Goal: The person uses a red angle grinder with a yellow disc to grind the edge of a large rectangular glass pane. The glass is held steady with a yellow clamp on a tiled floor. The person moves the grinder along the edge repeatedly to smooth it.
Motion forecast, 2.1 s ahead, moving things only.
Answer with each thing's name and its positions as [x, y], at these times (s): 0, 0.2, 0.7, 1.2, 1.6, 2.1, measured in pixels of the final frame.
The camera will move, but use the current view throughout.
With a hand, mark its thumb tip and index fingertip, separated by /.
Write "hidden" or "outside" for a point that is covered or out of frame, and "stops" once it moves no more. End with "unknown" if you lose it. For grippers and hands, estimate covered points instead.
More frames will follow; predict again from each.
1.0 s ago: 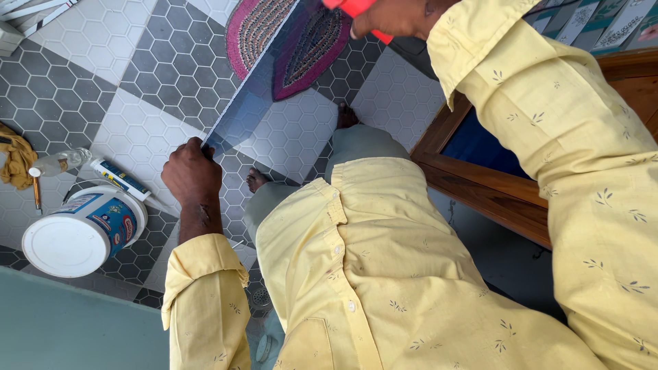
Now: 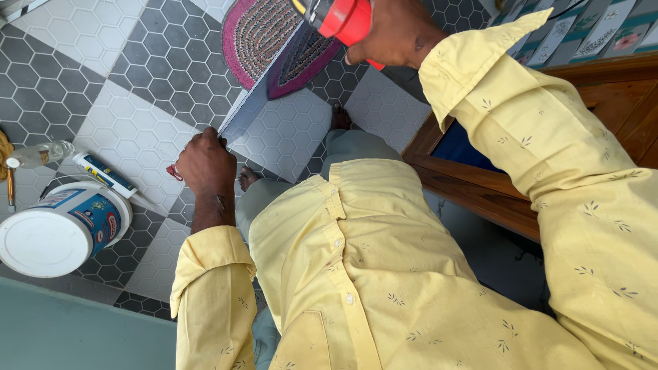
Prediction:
red angle grinder with yellow disc: [342, 17] [349, 10] [336, 21] [345, 17] [337, 15] [315, 50]
large rectangular glass pane: [269, 74] [273, 71] [270, 72] [273, 68] [271, 62] [268, 60]
left hand: [220, 144]/[215, 144] [219, 143]/[216, 143] [222, 140]/[219, 139] [225, 135]/[221, 134] [223, 132]/[222, 130] [218, 129]/[219, 127]
right hand: [350, 56]/[360, 11] [348, 56]/[358, 12] [351, 70]/[362, 21] [348, 71]/[360, 22] [341, 75]/[355, 31] [334, 102]/[343, 58]

